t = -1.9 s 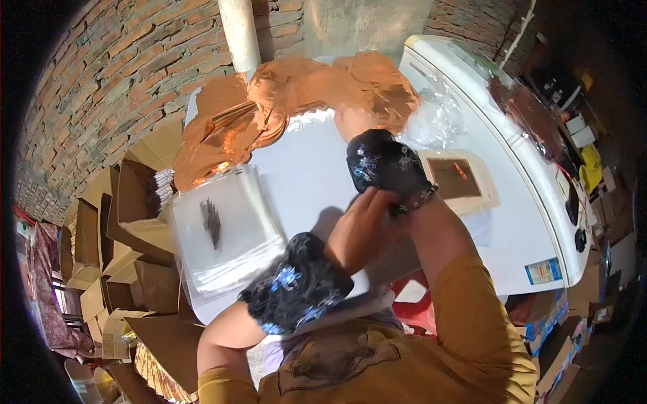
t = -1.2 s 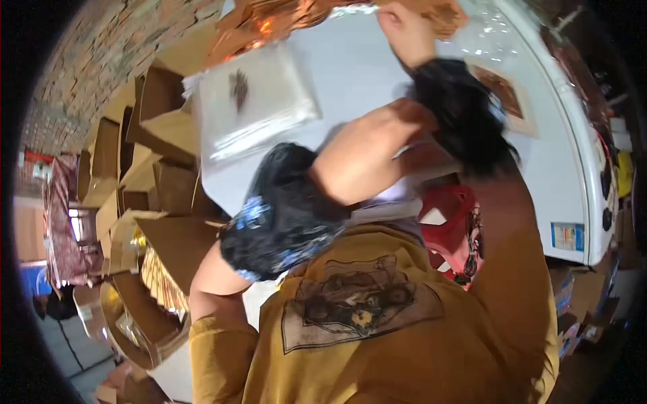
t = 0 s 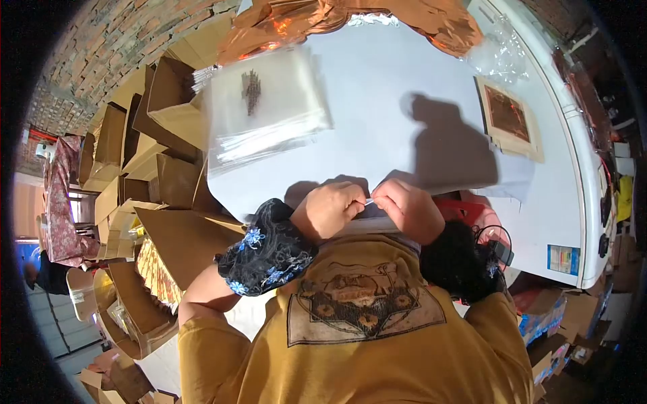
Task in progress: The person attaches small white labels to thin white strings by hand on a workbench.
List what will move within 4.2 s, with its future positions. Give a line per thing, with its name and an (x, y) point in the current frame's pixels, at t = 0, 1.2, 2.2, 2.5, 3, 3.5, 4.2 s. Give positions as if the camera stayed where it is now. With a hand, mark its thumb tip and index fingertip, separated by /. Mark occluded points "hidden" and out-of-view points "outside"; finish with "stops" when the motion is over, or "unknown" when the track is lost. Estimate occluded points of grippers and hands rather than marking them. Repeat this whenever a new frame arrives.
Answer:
thin white string: (368, 202) (360, 205) (346, 77) (356, 98) (337, 58) (337, 79) (329, 36)
left hand: (359, 207)/(360, 203) (336, 222)/(337, 214) (326, 85)/(325, 41) (324, 82)/(338, 45) (324, 55)/(334, 67) (323, 46)/(338, 47) (316, 23)/(330, 18)
right hand: (382, 199)/(384, 196) (383, 208)/(386, 207) (366, 73)/(367, 93) (358, 61)/(359, 77) (346, 47)/(342, 64) (342, 44)/(332, 56) (340, 70)/(333, 82)

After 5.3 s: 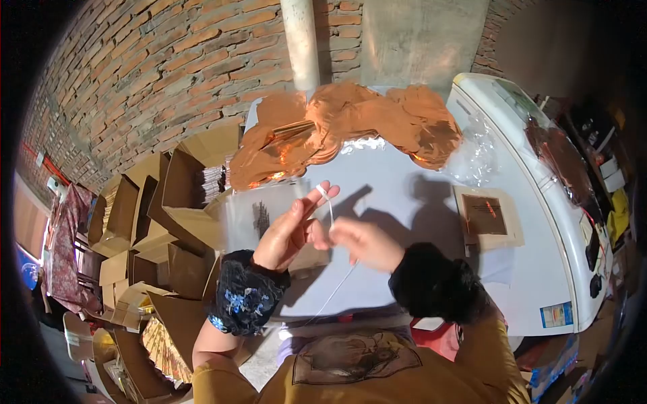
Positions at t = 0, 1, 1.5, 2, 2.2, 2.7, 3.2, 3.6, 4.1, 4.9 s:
thin white string: (329, 202) (334, 225) (329, 213) (334, 223) (335, 218) (331, 221) (334, 221) (339, 233) (341, 246) (344, 244)
left hand: (298, 197)/(329, 194) (296, 208)/(336, 227) (311, 212)/(329, 214) (304, 208)/(338, 215) (311, 214)/(332, 222) (305, 212)/(337, 217) (314, 224)/(336, 226) (332, 236)/(337, 234) (337, 246)/(344, 248) (333, 243)/(342, 243)
right hand: (336, 236)/(335, 243) (345, 217)/(340, 223) (342, 226)/(337, 231) (354, 207)/(351, 210) (343, 225)/(341, 228) (347, 217)/(346, 221) (345, 227)/(342, 237) (346, 231)/(349, 238) (347, 247)/(338, 234) (351, 247)/(354, 243)

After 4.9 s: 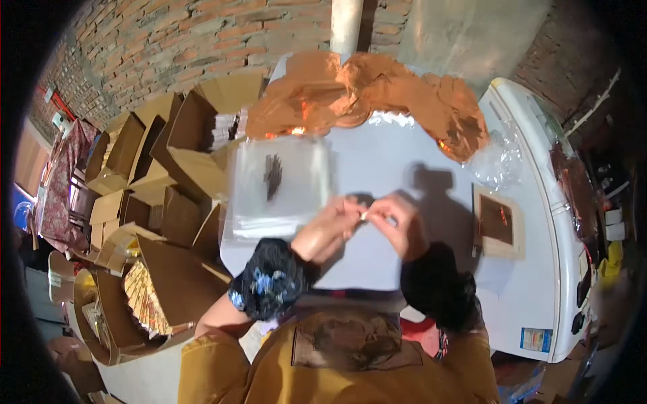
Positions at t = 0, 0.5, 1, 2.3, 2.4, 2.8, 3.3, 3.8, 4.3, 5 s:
thin white string: (364, 215) (358, 215) (367, 230) hidden hidden hidden hidden hidden hidden hidden
thin white string: hidden hidden hidden hidden hidden hidden hidden hidden (342, 296) (367, 264)
left hand: (354, 211)/(363, 213) (352, 206)/(356, 209) (356, 234)/(362, 228) (354, 163)/(367, 145) (306, 174)/(315, 155) (263, 199)/(266, 183) (329, 305)/(340, 295) (321, 297)/(324, 285) (322, 294)/(322, 290) (361, 266)/(354, 264)
right hand: (371, 220)/(374, 216) (368, 212)/(370, 208) (374, 227)/(366, 227) (423, 126)/(424, 129) (424, 119)/(425, 123) (419, 125)/(421, 122) (374, 303)/(362, 301) (360, 293)/(361, 289) (362, 295)/(362, 294) (373, 259)/(370, 255)

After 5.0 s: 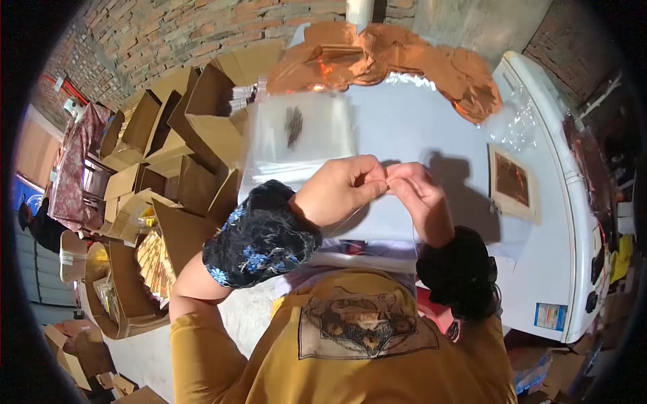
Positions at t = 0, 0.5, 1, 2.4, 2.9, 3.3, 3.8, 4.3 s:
thin white string: (388, 188) (358, 139) hidden (373, 110) (380, 133) (386, 104) (387, 110) (393, 105)
left hand: (383, 189)/(375, 190) (345, 136)/(343, 129) (353, 151)/(362, 129) (359, 115)/(370, 116) (370, 113)/(384, 127) (371, 91)/(384, 110) (369, 84)/(389, 111) (368, 67)/(392, 95)
right hand: (394, 182)/(391, 179) (369, 139)/(364, 155) (372, 136)/(366, 144) (385, 113)/(380, 124) (396, 119)/(388, 129) (403, 111)/(395, 122) (411, 97)/(402, 114) (416, 92)/(406, 102)

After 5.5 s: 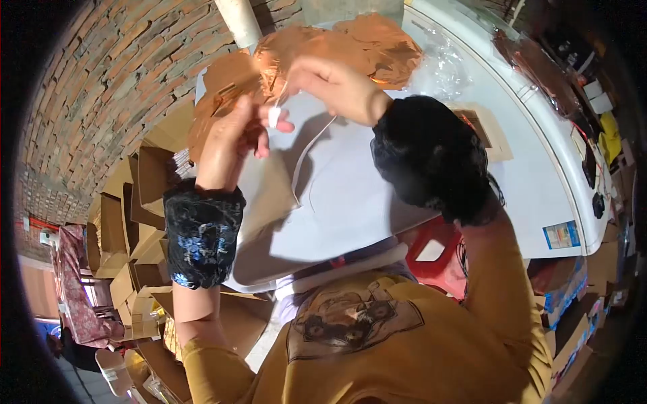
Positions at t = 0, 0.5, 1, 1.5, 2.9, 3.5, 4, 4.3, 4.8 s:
thin white string: (274, 116) (279, 129) (270, 125) (283, 142) (297, 160) (311, 160) (313, 159) (313, 163) (311, 165)
left hand: (238, 95)/(272, 94) (250, 118)/(281, 124) (247, 129)/(280, 127) (279, 150)/(289, 140) (295, 166)/(300, 166) (300, 157)/(304, 153) (305, 157)/(309, 153) (301, 158)/(302, 155) (303, 163)/(308, 163)
right hand: (293, 95)/(288, 105) (288, 121)/(291, 128) (293, 148)/(295, 152) (299, 138)/(296, 153) (302, 176)/(297, 154) (312, 167)/(318, 160) (319, 166)/(321, 154) (317, 167)/(316, 157) (317, 161)/(319, 157)

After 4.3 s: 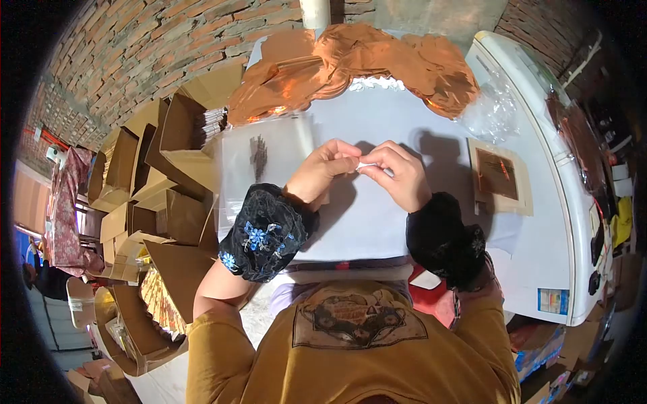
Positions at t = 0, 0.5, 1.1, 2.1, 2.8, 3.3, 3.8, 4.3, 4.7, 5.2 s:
thin white string: hidden hidden hidden hidden hidden hidden hidden hidden (373, 231) (341, 229)
left hand: (354, 156)/(355, 154) (356, 161)/(359, 163) (348, 168)/(344, 164) (351, 155)/(354, 148) (245, 161)/(245, 147) (230, 178)/(230, 167) (293, 271)/(297, 264) (317, 276)/(324, 267) (371, 241)/(364, 232) (329, 190)/(336, 169)
right hand: (367, 169)/(370, 160) (370, 164)/(373, 161) (368, 164)/(365, 158) (366, 145)/(361, 148) (365, 82)/(368, 79) (367, 89)/(370, 82) (385, 251)/(382, 251) (372, 258)/(367, 251) (381, 233)/(380, 229) (350, 167)/(347, 156)

